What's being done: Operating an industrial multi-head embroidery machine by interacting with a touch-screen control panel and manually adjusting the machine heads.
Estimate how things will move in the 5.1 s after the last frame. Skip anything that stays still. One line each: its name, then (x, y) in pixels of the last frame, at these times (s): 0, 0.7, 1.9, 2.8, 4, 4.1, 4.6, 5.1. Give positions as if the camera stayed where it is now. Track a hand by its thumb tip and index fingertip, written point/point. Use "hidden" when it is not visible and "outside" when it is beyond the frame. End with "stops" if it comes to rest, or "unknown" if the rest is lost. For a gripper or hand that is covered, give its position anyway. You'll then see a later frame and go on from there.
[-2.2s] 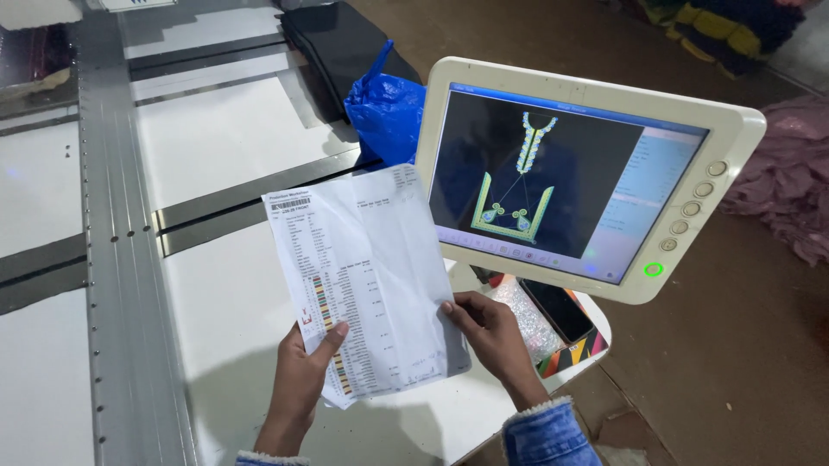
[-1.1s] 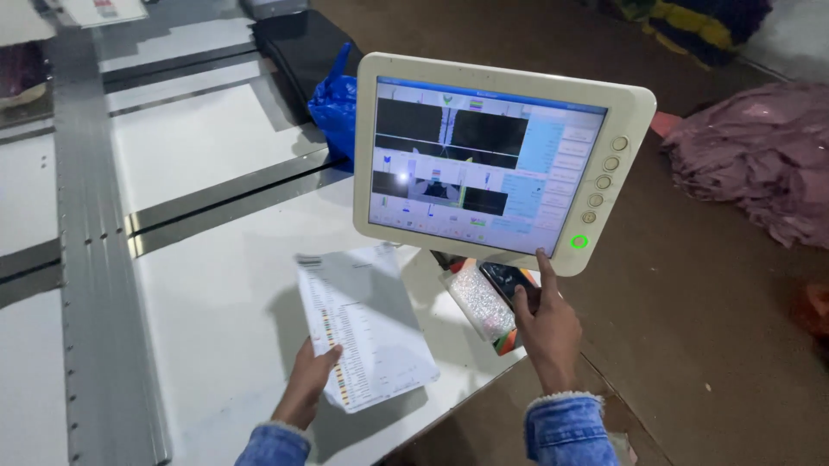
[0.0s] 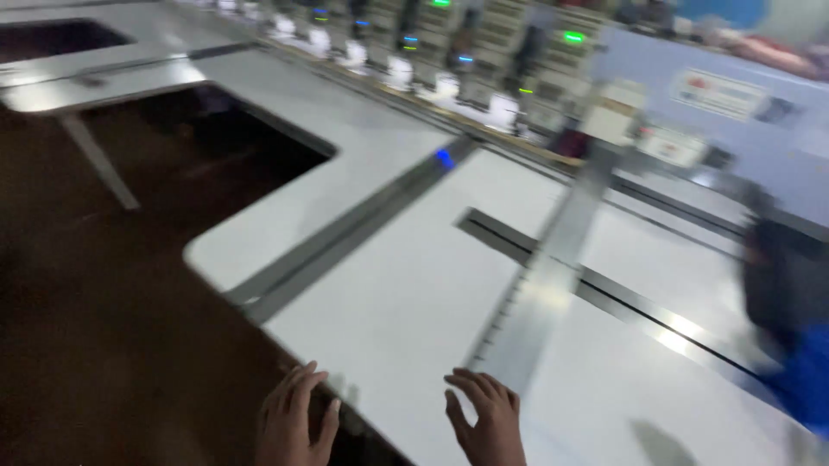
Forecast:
left hand: (335, 402)/(324, 374) (44, 206)/(26, 191) outside outside outside outside outside outside
right hand: (449, 395)/(446, 380) (188, 205)/(183, 194) outside outside outside outside outside outside

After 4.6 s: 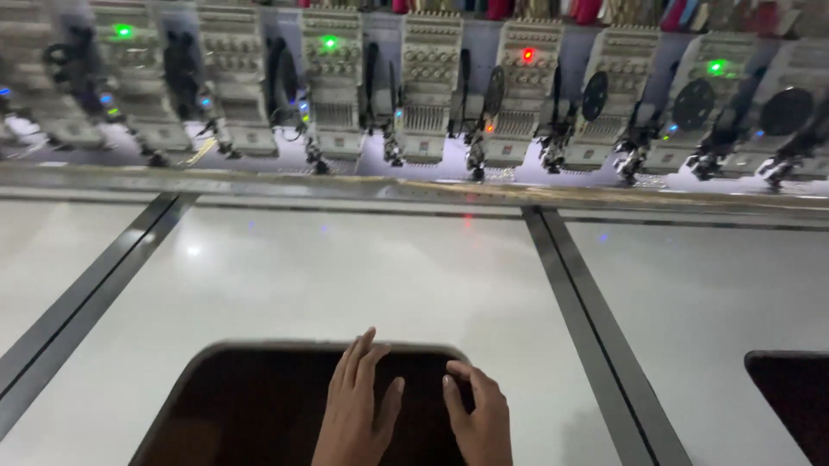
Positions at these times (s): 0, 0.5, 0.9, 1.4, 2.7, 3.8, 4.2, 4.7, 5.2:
left hand: (401, 385)/(391, 349) (403, 250)/(406, 234) (450, 188)/(452, 181) (482, 171)/(484, 165) (501, 165)/(503, 167) stops
right hand: (448, 380)/(448, 364) (438, 287)/(438, 282) (483, 198)/(480, 194) (494, 151)/(497, 157) (504, 170)/(502, 169) (505, 152)/(507, 150) stops

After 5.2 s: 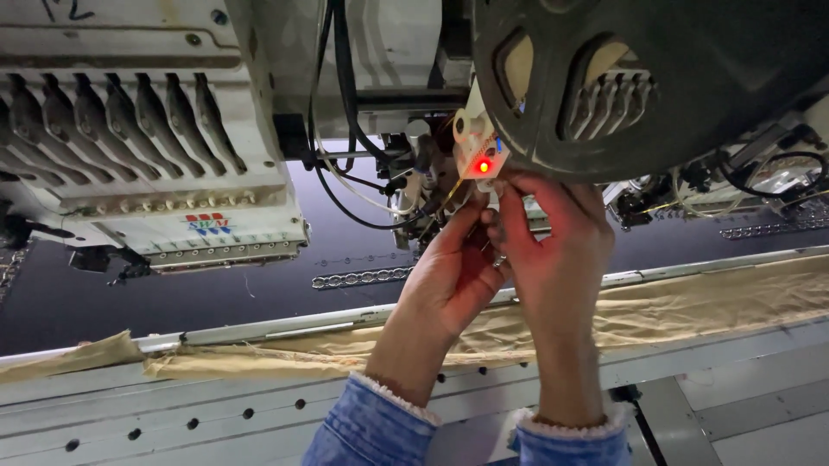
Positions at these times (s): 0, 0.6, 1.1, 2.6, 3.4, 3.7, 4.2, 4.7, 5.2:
left hand: (479, 204)/(485, 207) (458, 256)/(459, 267) (457, 238)/(462, 249) (429, 284)/(438, 274) (475, 335)/(467, 328) (472, 341)/(476, 352) (449, 294)/(454, 287) (432, 293)/(443, 290) (414, 264)/(439, 317)
right hand: (505, 184)/(507, 177) (476, 260)/(474, 253) (488, 219)/(487, 211) (463, 278)/(460, 296) (486, 260)/(473, 262) (473, 273)/(467, 272) (511, 333)/(478, 308) (440, 313)/(435, 321) (457, 285)/(450, 280)

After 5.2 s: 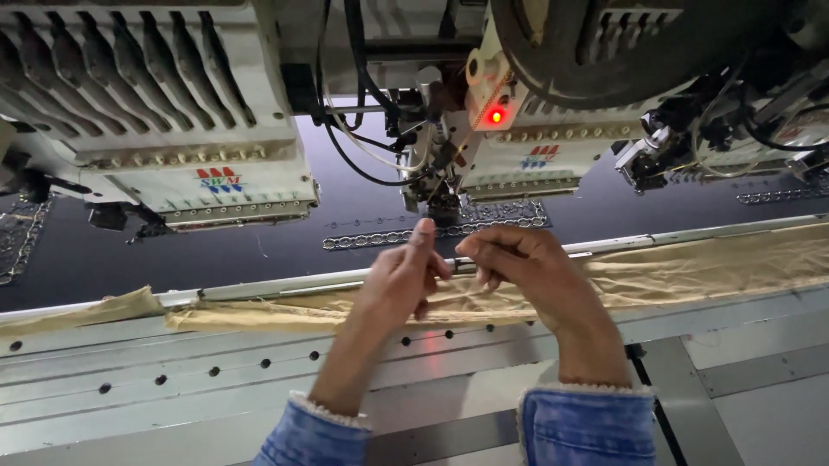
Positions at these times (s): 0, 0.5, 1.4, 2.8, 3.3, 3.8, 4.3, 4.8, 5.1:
left hand: (424, 227)/(449, 280) (445, 251)/(453, 263) (419, 232)/(426, 259) (429, 221)/(459, 271) (468, 296)/(479, 287) (420, 263)/(423, 260) (469, 278)/(485, 287) (454, 254)/(461, 244) (453, 284)/(452, 284)
right hand: (467, 248)/(460, 243) (464, 254)/(456, 248) (458, 264)/(453, 259) (464, 292)/(451, 292) (468, 232)/(466, 253) (478, 231)/(478, 227) (482, 221)/(466, 212) (493, 303)/(483, 280) (447, 320)/(434, 328)

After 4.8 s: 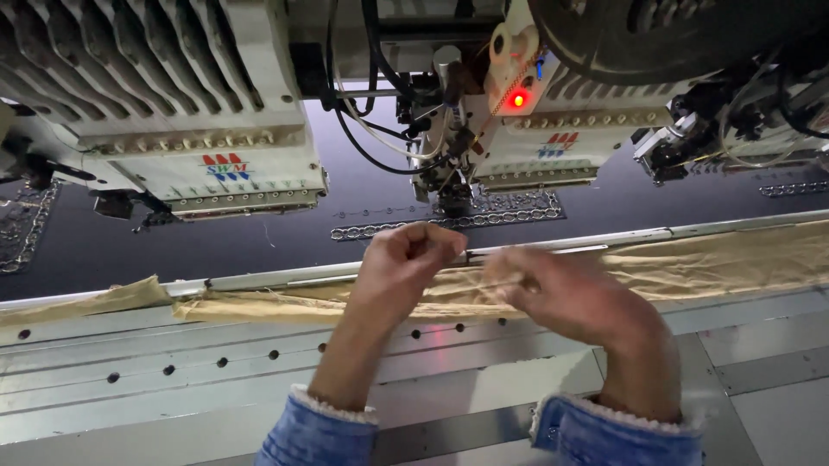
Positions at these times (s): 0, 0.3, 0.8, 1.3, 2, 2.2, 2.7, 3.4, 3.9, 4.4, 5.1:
left hand: (461, 247)/(469, 237) (460, 278)/(459, 277) (440, 245)/(446, 242) (447, 240)/(453, 277) (445, 245)/(441, 253) (440, 238)/(441, 256) (393, 210)/(412, 240) (394, 212)/(412, 238) (409, 216)/(417, 245) (445, 217)/(447, 281) (448, 229)/(456, 261)
right hand: (501, 297)/(491, 273) (453, 314)/(440, 322) (472, 246)/(466, 248) (471, 247)/(460, 250) (460, 252)/(452, 247) (455, 253)/(445, 247) (487, 204)/(489, 207) (482, 207)/(486, 210) (484, 208)/(487, 210) (466, 249)/(456, 250) (469, 254)/(460, 249)

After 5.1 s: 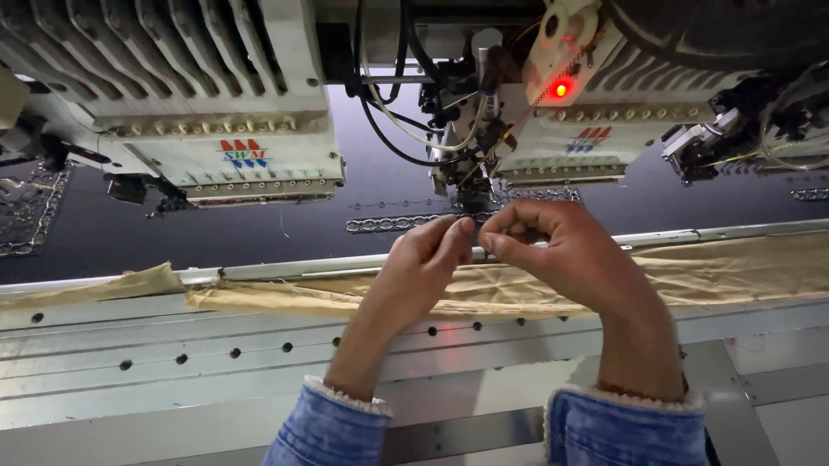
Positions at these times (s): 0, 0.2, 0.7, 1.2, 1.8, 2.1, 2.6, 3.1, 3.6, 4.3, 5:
left hand: (466, 224)/(473, 256) (460, 228)/(468, 244) (463, 235)/(457, 242) (403, 203)/(417, 225) (407, 208)/(423, 228) (410, 210)/(428, 231) (409, 209)/(426, 231) (410, 210)/(423, 234) (416, 210)/(426, 229) (454, 232)/(465, 207) (474, 219)/(476, 190)
right hand: (488, 250)/(478, 244) (486, 251)/(474, 246) (485, 249)/(475, 245) (495, 214)/(497, 214) (507, 200)/(511, 199) (503, 199)/(509, 198) (503, 199)/(508, 200) (507, 199)/(507, 202) (510, 198)/(510, 203) (505, 196)/(509, 197) (497, 193)/(500, 194)

